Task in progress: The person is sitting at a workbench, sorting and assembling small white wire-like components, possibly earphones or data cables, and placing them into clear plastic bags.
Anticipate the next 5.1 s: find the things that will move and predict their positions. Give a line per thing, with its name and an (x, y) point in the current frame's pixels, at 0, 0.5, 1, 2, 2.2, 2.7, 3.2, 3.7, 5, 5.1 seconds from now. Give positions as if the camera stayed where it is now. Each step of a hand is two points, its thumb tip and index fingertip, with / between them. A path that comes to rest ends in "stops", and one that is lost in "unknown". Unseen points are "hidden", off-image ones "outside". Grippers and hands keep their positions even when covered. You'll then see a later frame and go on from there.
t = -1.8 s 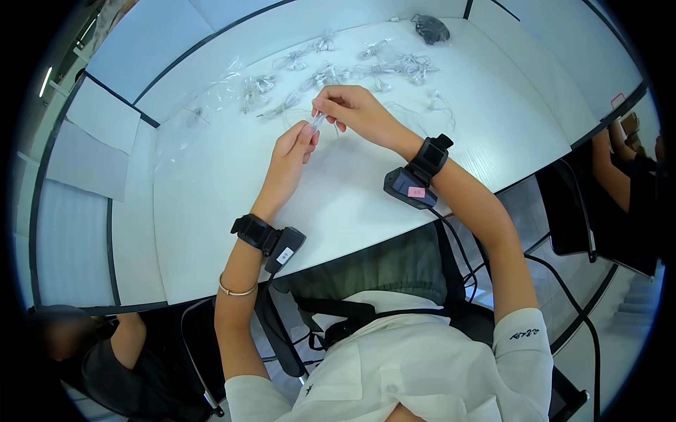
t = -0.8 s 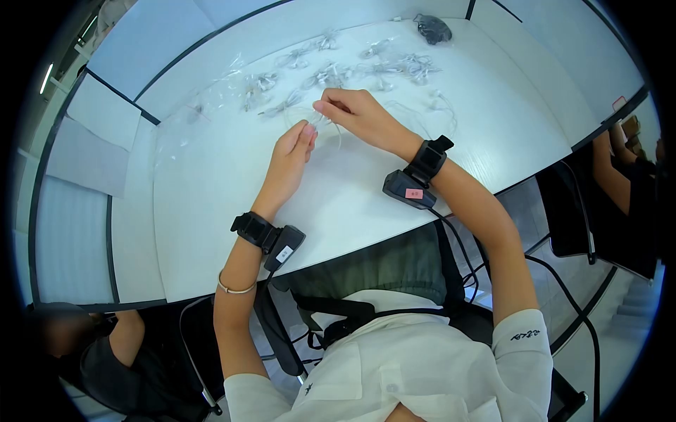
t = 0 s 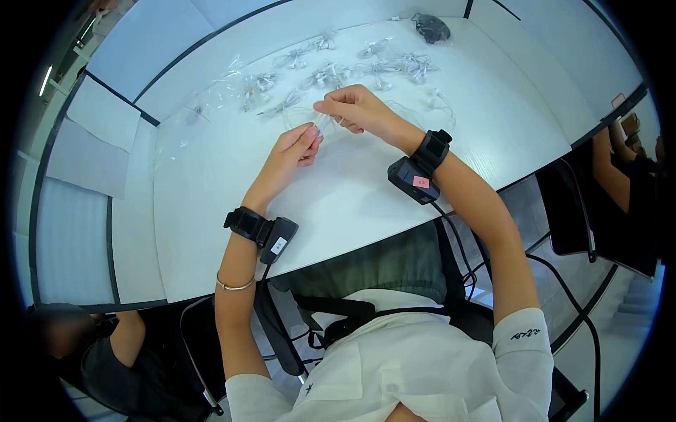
white earphone cable: (321, 123) (325, 125) (326, 126) (325, 132) (326, 130) (322, 126) (300, 114) (284, 140) (294, 136) (294, 136)
left hand: (315, 129)/(316, 147) (313, 129)/(314, 149) (318, 129)/(317, 151) (319, 130)/(325, 151) (321, 129)/(326, 152) (316, 124)/(317, 149) (289, 114)/(291, 136) (272, 112)/(279, 132) (280, 117)/(290, 138) (282, 118)/(290, 139)
right hand: (316, 106)/(345, 119) (325, 111)/(351, 131) (324, 110)/(352, 124) (320, 112)/(347, 118) (320, 112)/(347, 117) (319, 105)/(346, 113) (316, 109)/(314, 99) (306, 161)/(305, 154) (308, 137)/(311, 133) (308, 137)/(311, 134)

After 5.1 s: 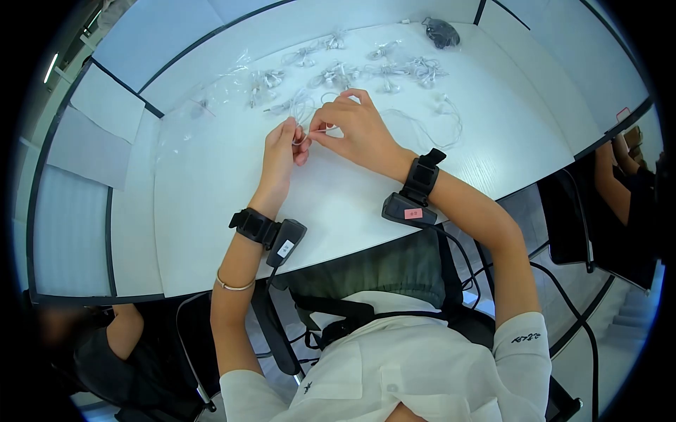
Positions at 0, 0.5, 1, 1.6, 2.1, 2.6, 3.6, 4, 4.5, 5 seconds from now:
white earphone cable: (302, 135) (305, 127) (308, 130) (318, 120) (300, 113) (310, 118) (320, 123) (312, 118) (312, 118) (318, 121)
left hand: (290, 116)/(298, 137) (295, 117)/(303, 138) (301, 120)/(312, 139) (305, 122)/(306, 145) (279, 112)/(288, 133) (295, 113)/(305, 137) (311, 122)/(316, 146) (300, 117)/(306, 142) (302, 118)/(306, 141) (307, 119)/(309, 144)
right hand: (317, 137)/(320, 134) (318, 134)/(323, 130) (318, 136)/(323, 130) (334, 116)/(341, 111) (323, 119)/(325, 123) (320, 111)/(317, 116) (330, 107)/(330, 101) (324, 112)/(321, 102) (326, 124)/(309, 101) (333, 124)/(327, 110)

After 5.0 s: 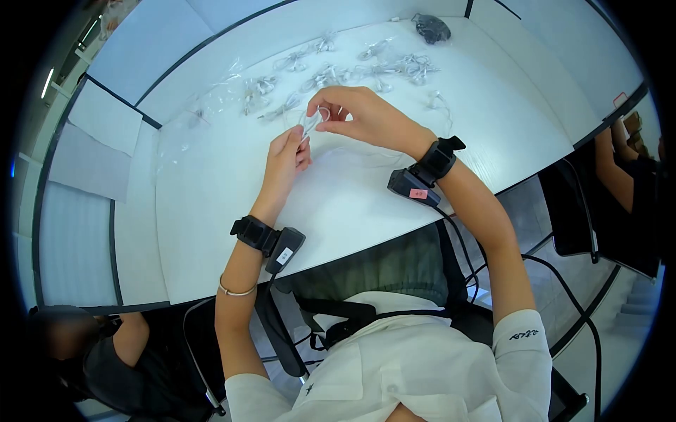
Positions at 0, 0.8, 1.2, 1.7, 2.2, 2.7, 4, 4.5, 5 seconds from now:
white earphone cable: (308, 126) (307, 132) (307, 136) (307, 136) (308, 125) (310, 125) (318, 126) (319, 130) (279, 141)
left hand: (298, 124)/(302, 148) (297, 125)/(300, 149) (300, 126)/(303, 151) (299, 125)/(302, 148) (296, 121)/(298, 149) (300, 124)/(301, 149) (310, 125)/(312, 147) (315, 127)/(321, 150) (264, 117)/(274, 135)
right hand: (322, 127)/(316, 114) (319, 134)/(315, 126) (317, 135)/(316, 127) (317, 136)/(316, 127) (316, 116)/(316, 101) (324, 110)/(319, 123) (311, 113)/(335, 130) (312, 115)/(338, 125) (305, 152)/(301, 138)

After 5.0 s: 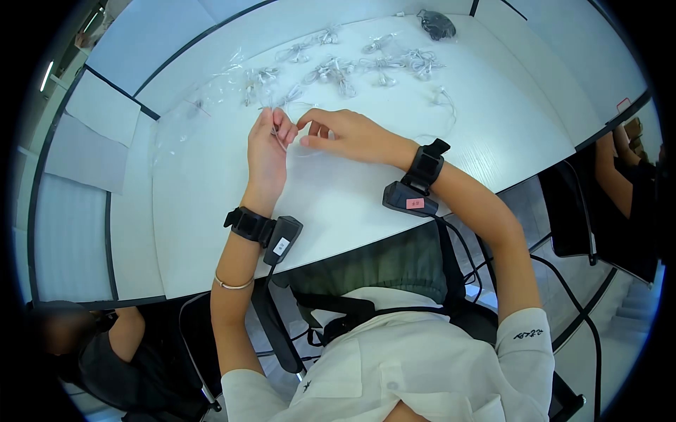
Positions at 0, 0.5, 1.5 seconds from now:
white earphone cable: (280, 132) (286, 133) (307, 130)
left hand: (266, 107)/(275, 125) (261, 110)/(272, 125) (303, 118)/(315, 131)
right hand: (307, 144)/(303, 129) (315, 146)/(310, 141) (316, 120)/(310, 117)

